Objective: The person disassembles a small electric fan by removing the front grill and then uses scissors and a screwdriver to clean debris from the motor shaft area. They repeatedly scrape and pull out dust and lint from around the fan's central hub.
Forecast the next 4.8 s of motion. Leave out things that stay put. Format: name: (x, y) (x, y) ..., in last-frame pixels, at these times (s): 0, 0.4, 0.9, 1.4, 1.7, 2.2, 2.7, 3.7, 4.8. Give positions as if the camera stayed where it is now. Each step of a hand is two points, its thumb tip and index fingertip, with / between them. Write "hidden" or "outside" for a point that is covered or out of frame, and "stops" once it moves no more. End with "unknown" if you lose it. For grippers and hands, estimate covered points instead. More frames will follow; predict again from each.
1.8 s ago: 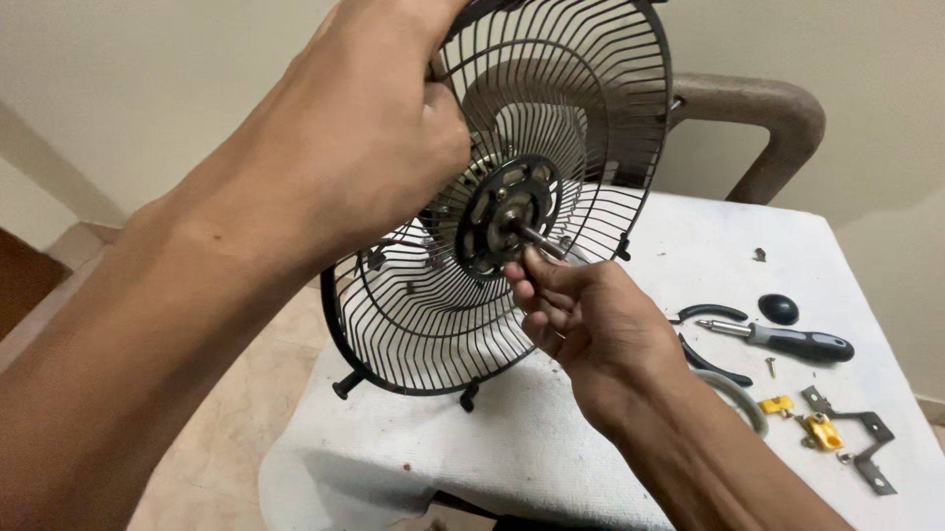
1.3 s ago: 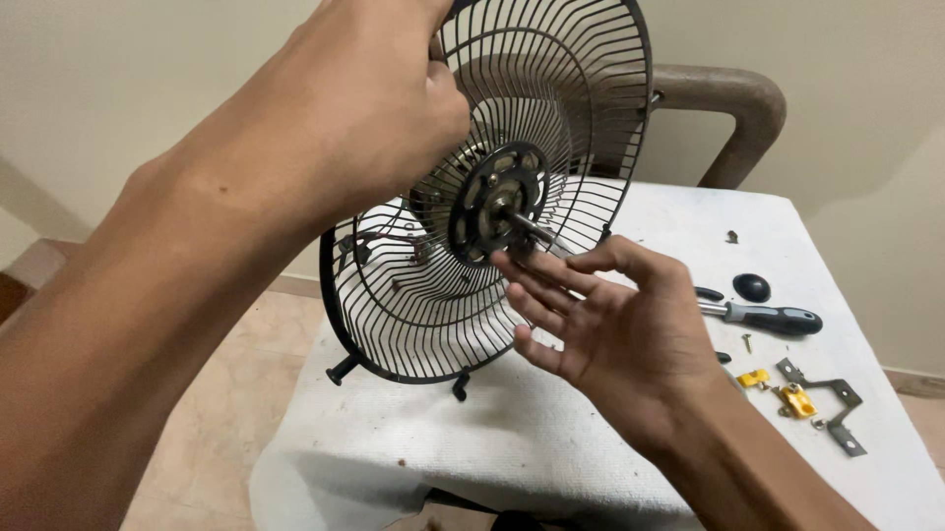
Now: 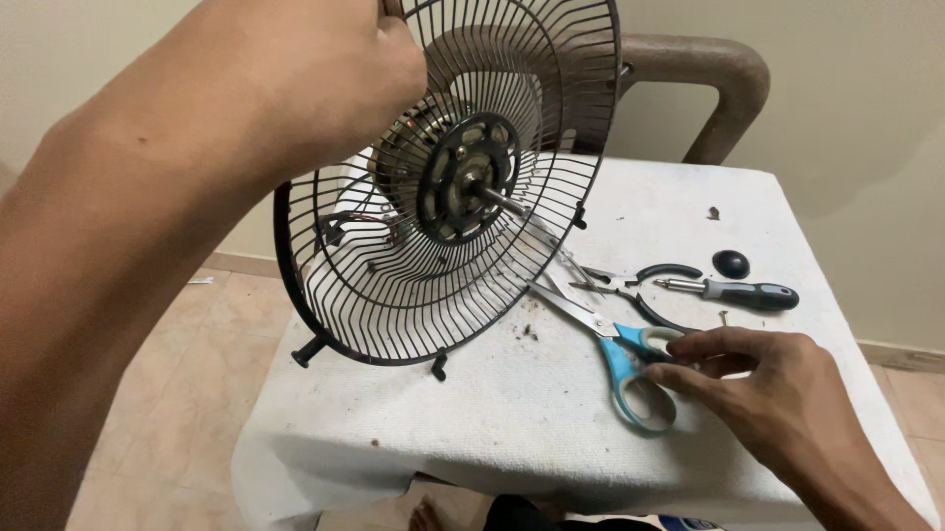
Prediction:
blue-handled scissors: (611, 336) (611, 336) (610, 332) (643, 305) (838, 179) (887, 253) (884, 233) (647, 282) (619, 231)
dark lint clump: (659, 354) (682, 372) (679, 375) stops
left hand: (380, 55)/(372, 71) (381, 34)/(358, 77) (357, 74)/(337, 88) (379, 42)/(355, 89) (376, 40)/(355, 80) (372, 39)/(355, 75) (384, 48)/(366, 69) (379, 54)/(381, 65) (394, 57)/(388, 70)
right hand: (672, 381)/(689, 364) (741, 380)/(723, 361) (638, 396)/(665, 333) (685, 334)/(699, 282) (858, 235)/(801, 243) (920, 233)/(825, 250) (790, 280)/(850, 267) (664, 289)/(642, 303) (622, 247)/(643, 271)

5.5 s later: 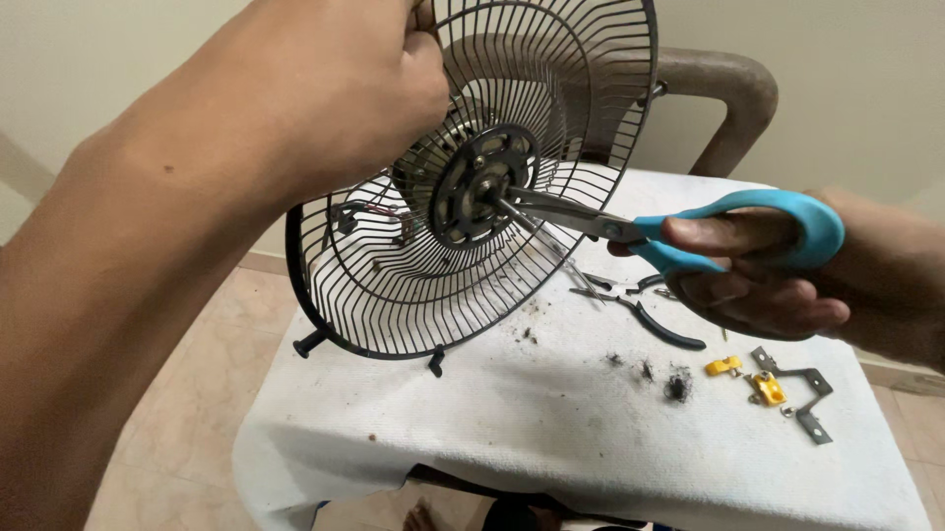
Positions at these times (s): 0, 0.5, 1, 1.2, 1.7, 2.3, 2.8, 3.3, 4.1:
blue-handled scissors: (650, 236) (639, 232) (636, 232) (635, 236) (632, 240) (636, 242) (629, 229) (625, 239) (626, 247)
left hand: (414, 55)/(401, 72) (420, 52)/(411, 62) (412, 46)/(409, 59) (405, 55)/(401, 65) (410, 53)/(401, 63) (404, 52)/(396, 69) (397, 50)/(405, 67) (407, 44)/(413, 45) (392, 51)/(395, 63)
right hand: (643, 214)/(725, 280) (670, 212)/(722, 257) (672, 214)/(715, 260) (665, 232)/(728, 282) (636, 251)/(706, 294) (656, 245)/(710, 300) (646, 247)/(705, 279) (643, 244)/(703, 283) (644, 261)/(695, 299)

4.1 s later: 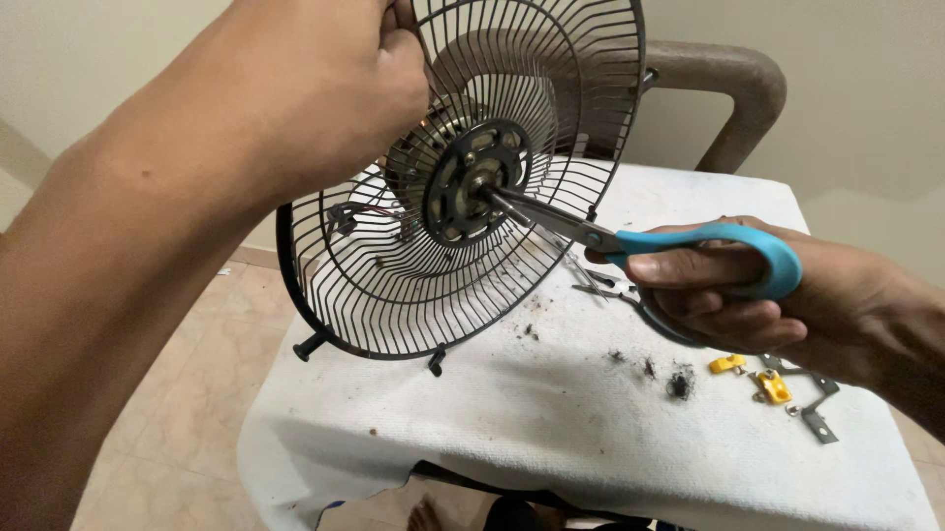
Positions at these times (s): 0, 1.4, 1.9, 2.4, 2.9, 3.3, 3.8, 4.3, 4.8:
blue-handled scissors: (628, 246) (628, 250) (633, 260) (565, 392) (555, 398) stops
left hand: (392, 53)/(396, 65) (406, 51)/(405, 60) (398, 48)/(410, 54) (397, 41)/(392, 43) (399, 50)/(395, 61) (401, 52)/(395, 65) (397, 56)/(387, 72) (405, 42)/(403, 37) (402, 51)/(400, 56)
right hand: (647, 261)/(700, 298) (637, 256)/(686, 304) (647, 273)/(702, 325) (594, 435)/(568, 366) (512, 186)/(505, 210) (503, 210)/(502, 222) (496, 216)/(479, 217) (496, 223)/(513, 189) (501, 192)/(505, 188)

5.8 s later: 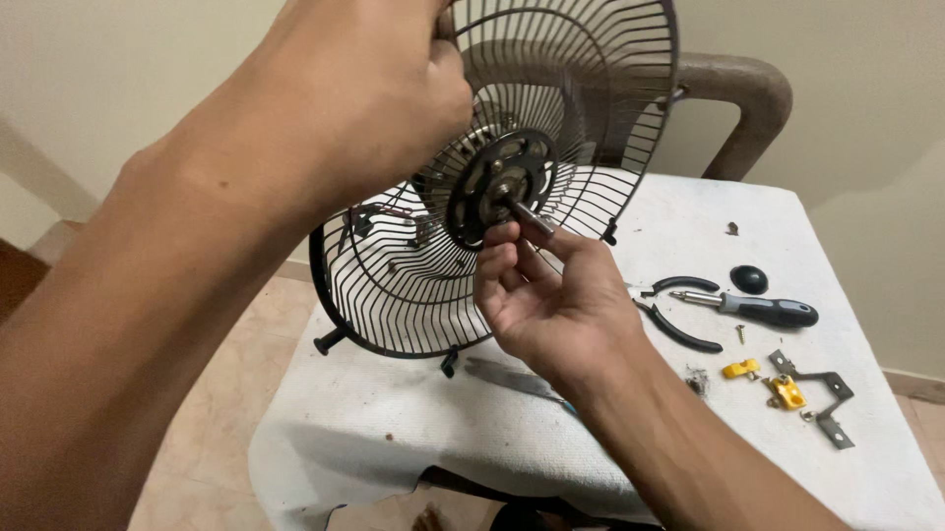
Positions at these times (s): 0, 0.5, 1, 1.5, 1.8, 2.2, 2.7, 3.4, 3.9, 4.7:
blue-handled scissors: (534, 386) (534, 386) (534, 386) (534, 386) (534, 386) (534, 386) (582, 395) (724, 264) (647, 228) (653, 220)
gray lint and hair clump: hidden (505, 180) (695, 344) (683, 376) (689, 370) (716, 395) (726, 402) (744, 415) stops
left hand: (441, 59)/(436, 64) (461, 63)/(439, 71) (440, 53)/(428, 62) (438, 59)/(420, 80) (441, 52)/(420, 80) (442, 40)/(424, 65) (440, 41)/(414, 73) (427, 38)/(406, 74) (431, 34)/(412, 58) (449, 35)/(426, 59)
right hand: (529, 228)/(513, 228) (517, 190)/(507, 197) (714, 349)/(718, 348) (695, 389)/(706, 383) (705, 398)/(731, 381) (728, 373)/(739, 375) (658, 413)/(653, 371) (743, 288)/(724, 309) (710, 201)/(705, 259) (706, 233)/(702, 240)

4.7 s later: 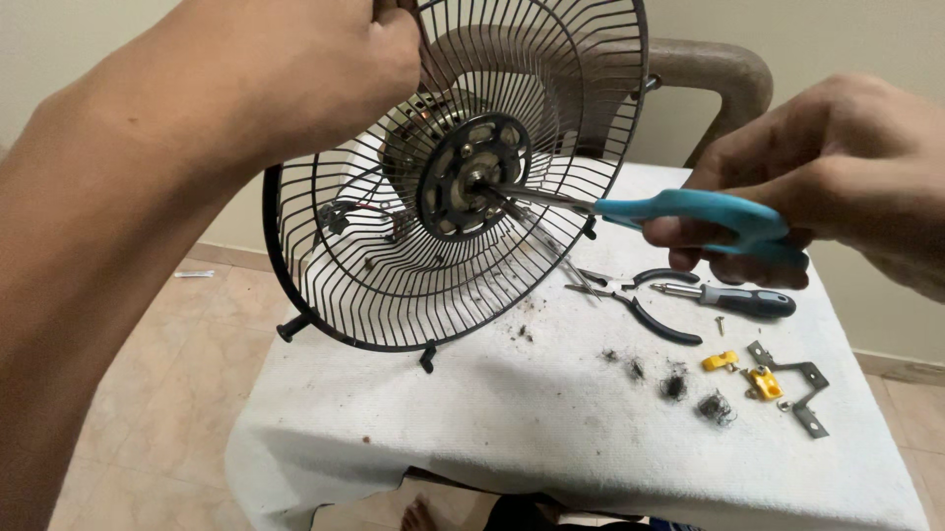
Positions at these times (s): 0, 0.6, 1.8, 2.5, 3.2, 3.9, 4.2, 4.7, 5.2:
blue-handled scissors: (628, 211) (634, 214) (645, 238) (617, 217) (661, 284) (572, 372) stops
left hand: (418, 15)/(395, 40) (405, 18)/(389, 39) (383, 39)/(380, 57) (374, 41)/(380, 64) (360, 38)/(367, 55) (359, 35)/(375, 43) (358, 35)/(356, 51) stops
right hand: (684, 225)/(681, 231) (721, 225)/(681, 232) (695, 229)/(696, 281) (683, 201)/(670, 239) (689, 309)/(693, 346) (504, 165)/(522, 216) (493, 183)/(495, 201) (495, 185)/(495, 196) (504, 204)/(498, 212)

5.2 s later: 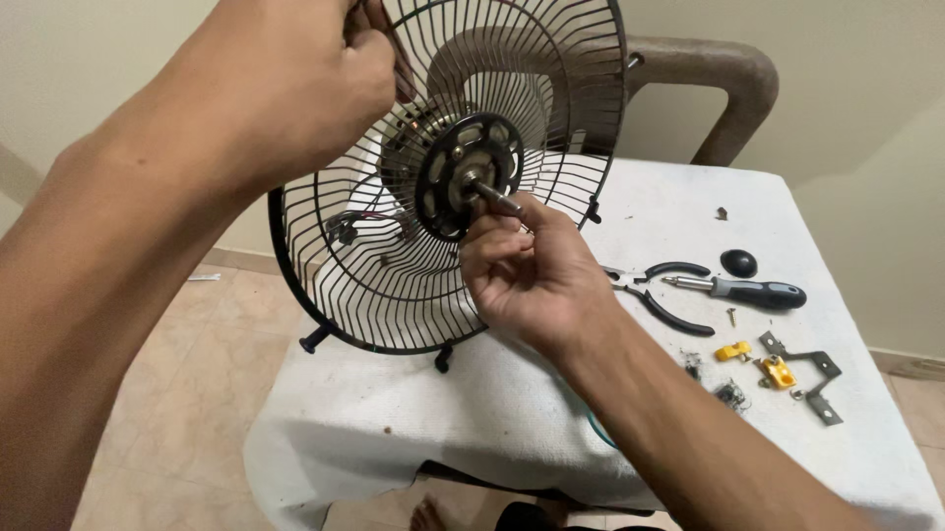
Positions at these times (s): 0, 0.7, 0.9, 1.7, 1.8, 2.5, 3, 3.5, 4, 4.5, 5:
clear tester screwdriver: (560, 241) (560, 241) (560, 241) (560, 241) (560, 241) (560, 241) (560, 241) (560, 241) (664, 175) (587, 117) (567, 102)
left hand: (362, 38)/(356, 58) (369, 39)/(365, 57) (365, 49)/(364, 66) (369, 50)/(361, 62) (371, 43)/(365, 52) (366, 45)/(343, 87) (367, 46)/(356, 87) (371, 43)/(360, 81) (380, 41)/(365, 56) (390, 45)/(371, 57) (372, 34)/(371, 39)
right hand: (505, 202)/(499, 209) (466, 192)/(476, 194) (467, 181)/(470, 205) (546, 211)/(533, 219) (592, 208)/(579, 220) (709, 382)/(736, 383) (720, 374)/(749, 370) (613, 254)/(626, 241) (659, 206)/(657, 208) (549, 139)/(553, 117) (519, 136)/(535, 134)

